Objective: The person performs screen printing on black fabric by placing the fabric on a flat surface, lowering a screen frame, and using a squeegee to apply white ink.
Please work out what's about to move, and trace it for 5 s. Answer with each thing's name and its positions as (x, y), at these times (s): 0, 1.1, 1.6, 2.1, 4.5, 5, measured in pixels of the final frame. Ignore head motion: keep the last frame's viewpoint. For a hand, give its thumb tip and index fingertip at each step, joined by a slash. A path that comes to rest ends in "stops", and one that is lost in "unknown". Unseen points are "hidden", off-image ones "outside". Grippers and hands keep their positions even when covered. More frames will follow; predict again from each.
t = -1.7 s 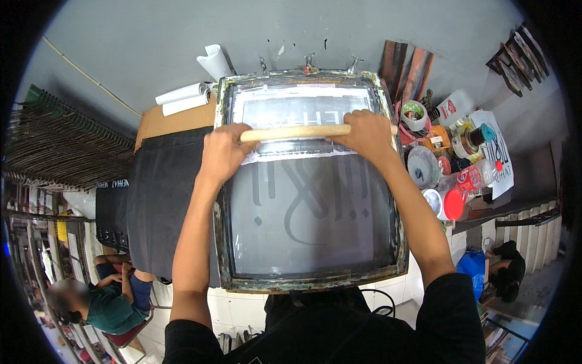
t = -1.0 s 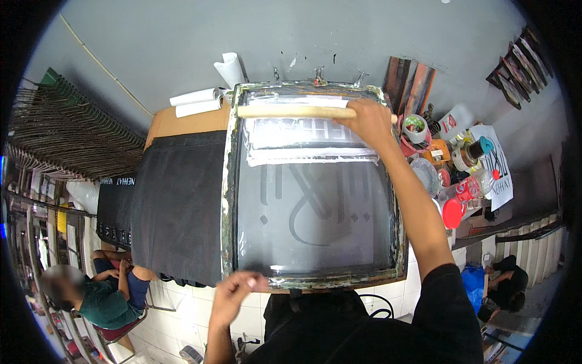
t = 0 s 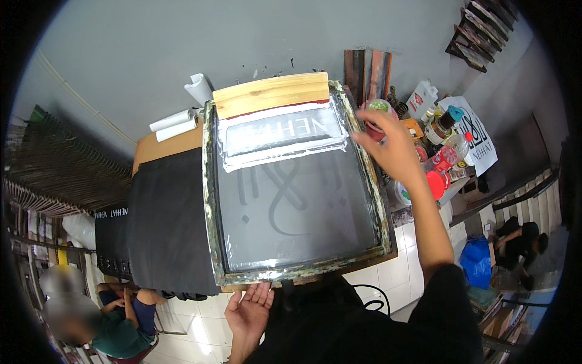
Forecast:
screen printing frame: (291, 180) (282, 30) (283, 32) (284, 34) hidden hidden
black fabric bag: hidden (260, 200) (161, 243) (130, 284) hidden hidden
black fabric bag: (169, 223) (169, 223) (169, 223) (176, 225) (297, 189) (300, 187)
left hand: (238, 290)/(256, 283) (182, 226)/(182, 226) (160, 238)/(151, 232) (224, 242)/(208, 232) (349, 132)/(312, 104) (352, 138)/(336, 112)
right hand: (356, 136)/(361, 115) outside unknown

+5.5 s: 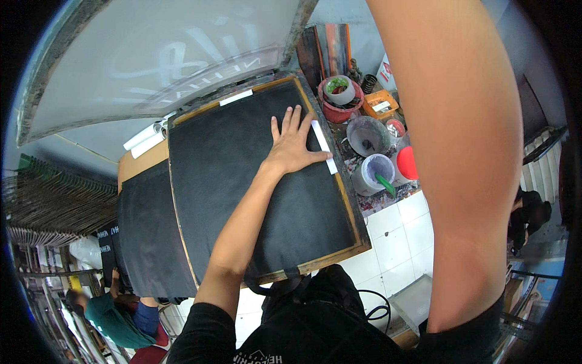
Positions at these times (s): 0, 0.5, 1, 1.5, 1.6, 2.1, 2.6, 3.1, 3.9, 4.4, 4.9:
wooden squeegee: hidden (209, 93) (209, 93) (209, 93) (209, 93) (209, 93) (208, 95) (211, 136) (215, 95) (224, 98) (235, 131)
screen printing frame: hidden (231, 165) (265, 174) (253, 175) stops
black fabric bag: (262, 187) (232, 277) hidden hidden hidden hidden hidden hidden hidden hidden hidden
left hand: (328, 158)/(310, 113) (170, 289)/(187, 276) (230, 287)/(244, 284) (203, 186)/(207, 177) (204, 188)/(207, 179) (187, 220)/(192, 215) (179, 241)/(172, 233) (184, 250)/(174, 243) (170, 224)/(156, 212) (191, 120)/(186, 115) (194, 154)/(188, 149)

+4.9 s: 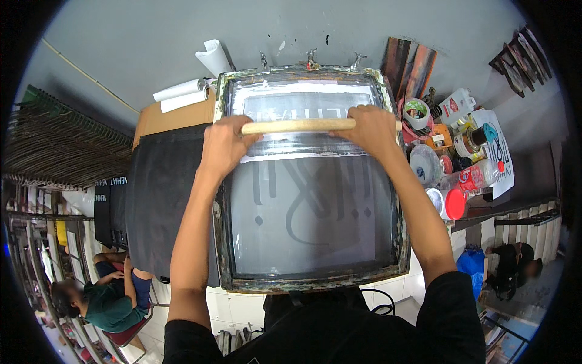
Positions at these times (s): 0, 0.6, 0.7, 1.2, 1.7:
wooden squeegee: (318, 126) (315, 148) (314, 134) (306, 75) (318, 76)
left hand: (257, 137)/(250, 128) (246, 267)/(251, 259) (255, 288)/(266, 285) (245, 295)/(259, 291) (235, 315)/(244, 304)
right hand: (334, 135)/(354, 123) (349, 152)/(353, 142) (346, 139)/(350, 129) (326, 84)/(332, 65) (375, 72)/(380, 35)

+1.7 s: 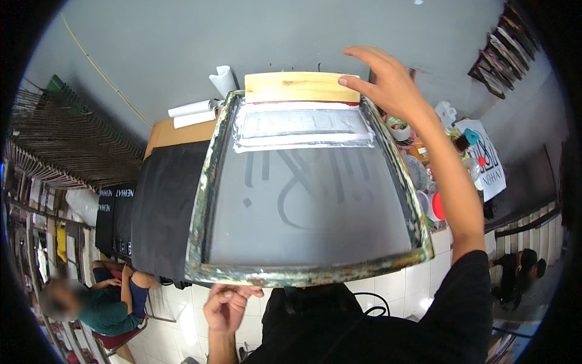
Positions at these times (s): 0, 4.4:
left hand: (227, 297)/(236, 285) (354, 115)/(330, 94)

